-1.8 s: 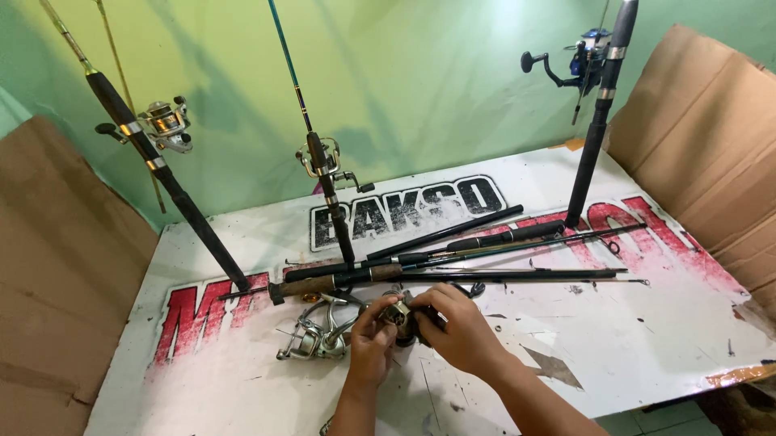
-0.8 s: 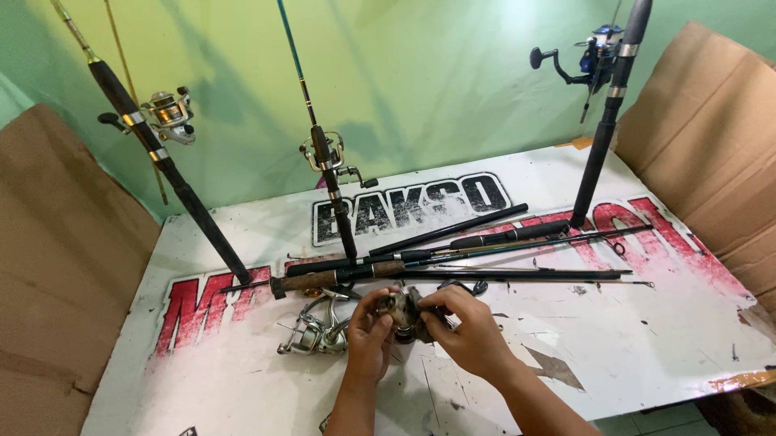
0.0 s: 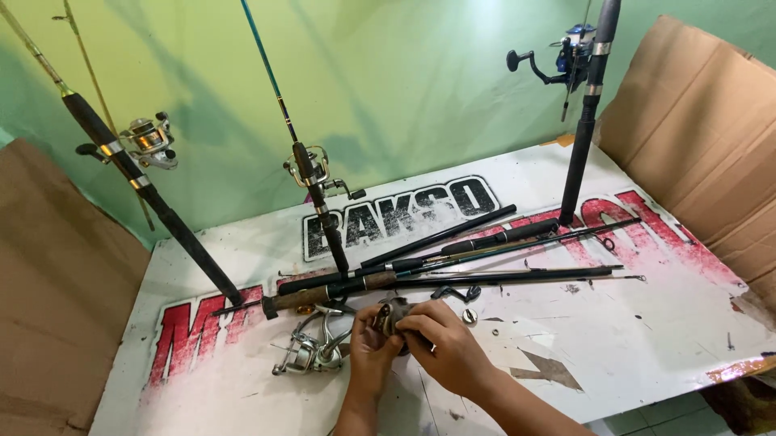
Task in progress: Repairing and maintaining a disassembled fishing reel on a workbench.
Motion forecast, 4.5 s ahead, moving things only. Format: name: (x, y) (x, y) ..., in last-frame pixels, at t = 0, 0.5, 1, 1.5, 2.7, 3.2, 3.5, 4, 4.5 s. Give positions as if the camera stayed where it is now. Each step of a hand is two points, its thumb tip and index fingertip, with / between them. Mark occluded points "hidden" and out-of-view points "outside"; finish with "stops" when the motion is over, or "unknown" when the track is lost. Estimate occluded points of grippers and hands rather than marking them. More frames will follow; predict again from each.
grey cleaning cloth: (407, 317) (414, 302) (410, 306) (408, 303) (422, 316) (410, 309) (411, 315) (420, 317) (417, 340)
right hand: (404, 338)/(400, 327) (414, 331)/(407, 317) (414, 335)/(408, 326) (404, 334)/(403, 327) (418, 323)/(413, 309) (409, 325)/(406, 310) (416, 333)/(407, 321) stops

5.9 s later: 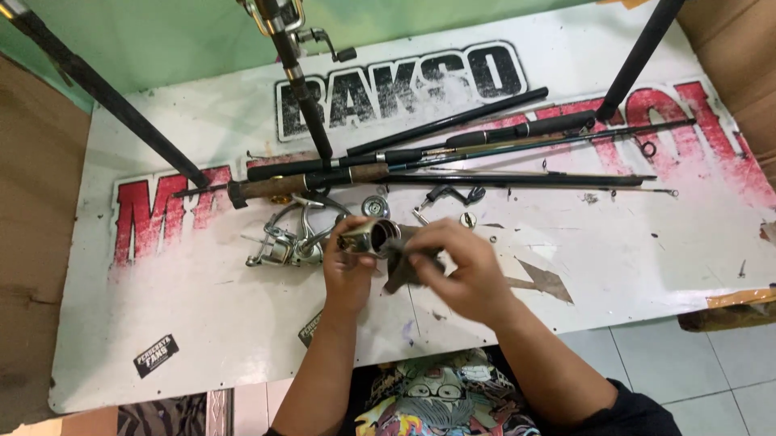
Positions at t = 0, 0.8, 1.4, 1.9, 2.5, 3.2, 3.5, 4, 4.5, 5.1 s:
gold metal reel rotor: (369, 239) (378, 256) (375, 241) (372, 240) (373, 236) (370, 224) (370, 213) (375, 213) (376, 223) (375, 243)
grey cleaning cloth: (405, 263) (413, 240) (402, 240) (400, 241) (402, 247) (406, 222) (407, 208) (407, 210) (404, 233) (396, 276)
left hand: (370, 261)/(363, 220) (383, 276)/(381, 236) (377, 263)/(387, 244) (377, 262)/(383, 239) (376, 261)/(380, 235) (375, 241)/(371, 214) (371, 228)/(366, 203) (381, 226)/(374, 200) (385, 239)/(378, 208) (384, 258)/(383, 233)
right hand: (415, 261)/(411, 252) (407, 246)/(403, 232) (399, 262)/(394, 254) (394, 276)/(389, 267) (410, 278)/(400, 265) (409, 249)/(401, 238) (409, 237)/(403, 222) (412, 229)/(404, 214) (405, 257)/(397, 246) (388, 286)/(379, 273)

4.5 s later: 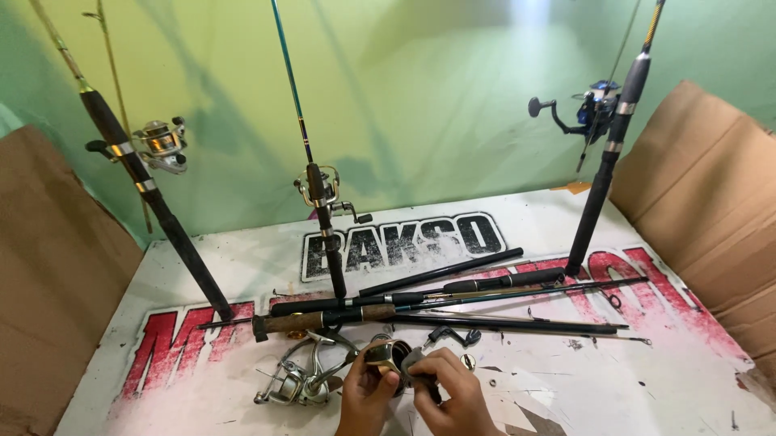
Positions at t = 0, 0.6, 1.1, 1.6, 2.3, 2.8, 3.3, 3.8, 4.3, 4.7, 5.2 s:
gold metal reel rotor: (388, 357) (386, 378) (391, 390) (389, 391) (390, 388) (385, 369) (384, 358) (382, 362) (379, 358) (377, 359) (383, 367)
grey cleaning cloth: (416, 363) (410, 405) (419, 418) (420, 420) (418, 417) (413, 386) (408, 371) (406, 372) (405, 372) (403, 374) (408, 384)
left hand: (396, 373)/(389, 344) (394, 395)/(393, 369) (395, 406)/(397, 384) (394, 407)/(399, 389) (401, 405)/(401, 384) (393, 382)/(393, 361) (391, 371)/(388, 348) (392, 379)/(388, 348) (385, 373)/(383, 351) (386, 376)/(385, 355) (396, 386)/(392, 355)
right hand: (417, 388)/(411, 375) (403, 416)/(396, 400) (410, 428)/(403, 411) (412, 430)/(403, 413) (406, 424)/(401, 409) (413, 404)/(408, 389) (407, 393)/(400, 381) (404, 391)/(399, 378) (403, 397)/(398, 385) (402, 400)/(396, 387) (399, 396)/(395, 379)

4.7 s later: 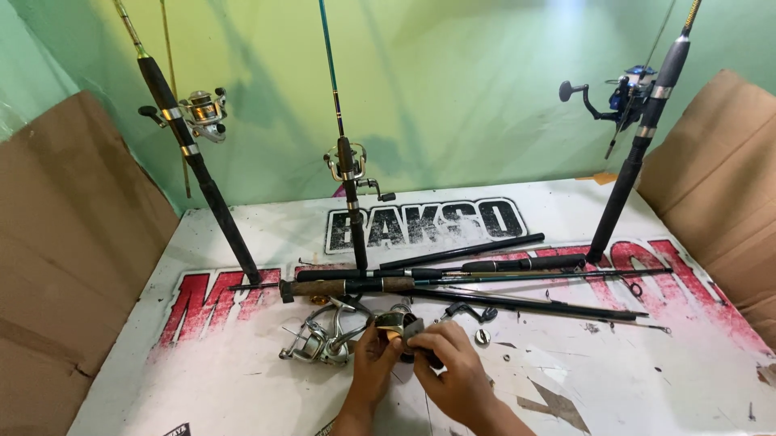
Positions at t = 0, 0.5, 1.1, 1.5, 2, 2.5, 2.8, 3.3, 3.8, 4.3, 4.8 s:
gold metal reel rotor: (393, 327) (398, 333) (397, 331) (392, 328) (392, 339) (396, 340) stops
grey cleaning cloth: (417, 335) (422, 343) (420, 335) (416, 330) (422, 344) (429, 345) (435, 346) (422, 347) (424, 342) (425, 348) (423, 348)
left hand: (400, 343)/(400, 325) (410, 351)/(407, 324) (407, 349)/(406, 320) (392, 346)/(400, 328) (374, 345)/(389, 318) (379, 346)/(394, 323) (392, 354)/(406, 330) (394, 351)/(395, 324) (398, 362)/(390, 325) (407, 360)/(398, 327) (403, 355)/(396, 324)
right hand: (415, 359)/(410, 346) (413, 353)/(410, 338) (411, 352)/(407, 338) (411, 367)/(402, 359) (431, 350)/(427, 339) (414, 348)/(415, 329) (424, 348)/(425, 334) (409, 357)/(412, 338) (420, 353)/(417, 338) (421, 360)/(415, 346) (419, 363)/(414, 346)

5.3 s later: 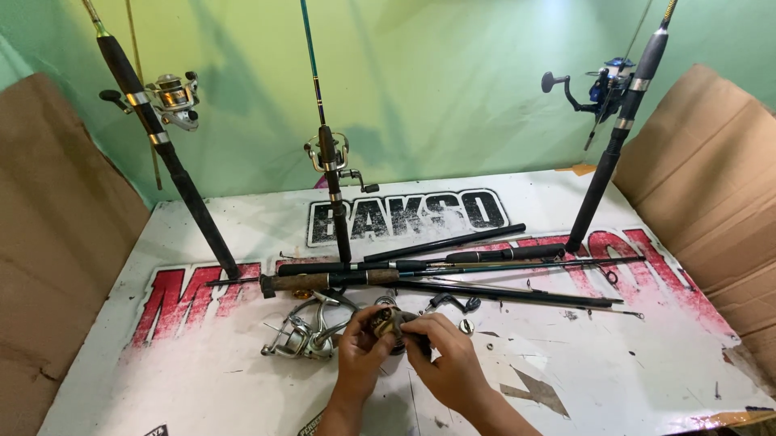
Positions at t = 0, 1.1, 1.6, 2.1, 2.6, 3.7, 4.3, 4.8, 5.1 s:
grey cleaning cloth: (412, 328) (427, 337) (428, 331) (429, 330) (429, 324) (425, 328) stops
left hand: (392, 341)/(383, 309) (396, 344)/(392, 313) (402, 350)/(400, 312) (399, 345)/(394, 312) (403, 344)/(399, 310) (401, 341)/(398, 308) (399, 341)/(394, 308) stops
right hand: (408, 346)/(404, 329) (423, 324)/(417, 311) (421, 330)/(415, 315) (419, 328)/(414, 316) (420, 326)/(414, 314) (416, 334)/(415, 318) (416, 338)/(412, 327) stops

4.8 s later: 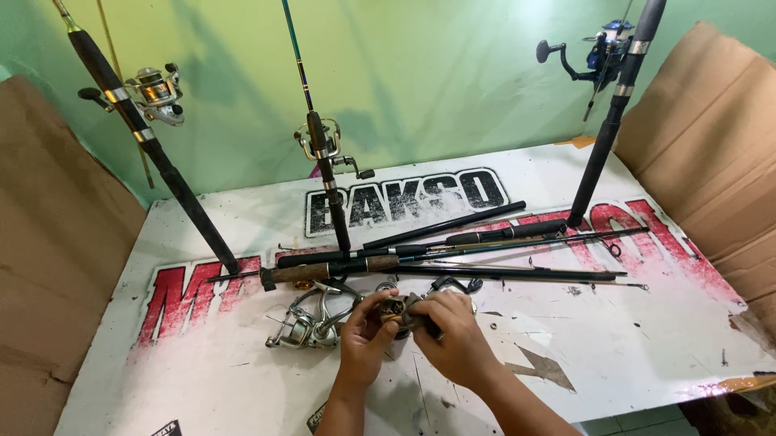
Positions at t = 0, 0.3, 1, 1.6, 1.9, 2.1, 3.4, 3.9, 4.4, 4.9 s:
gold metal reel rotor: (394, 314) (395, 314) (395, 312) (387, 306) (384, 302) (399, 296) hidden (407, 307) stops
grey cleaning cloth: (421, 317) (421, 316) (423, 312) (409, 315) (422, 328) (429, 342) hidden hidden hidden (428, 346)
silver reel crank handle: (339, 316) (339, 316) (339, 316) (339, 316) (339, 316) (339, 316) (356, 322) (349, 325) (364, 308) (390, 301)
left hand: (398, 327)/(387, 294) (398, 328)/(388, 295) (398, 326)/(391, 294) (378, 331)/(379, 301) (363, 328)/(361, 298) (392, 336)/(387, 302) (353, 352)/(330, 320) (351, 355)/(342, 318) (354, 347)/(339, 316) (360, 334)/(341, 299)
right hand: (415, 329)/(410, 316) (414, 325)/(411, 314) (414, 320)/(412, 305) (410, 330)/(405, 315) (433, 311)/(426, 303) (418, 320)/(409, 297) (375, 339)/(371, 323) (363, 337)/(357, 327) (380, 313)/(373, 302) (406, 315)/(400, 300)

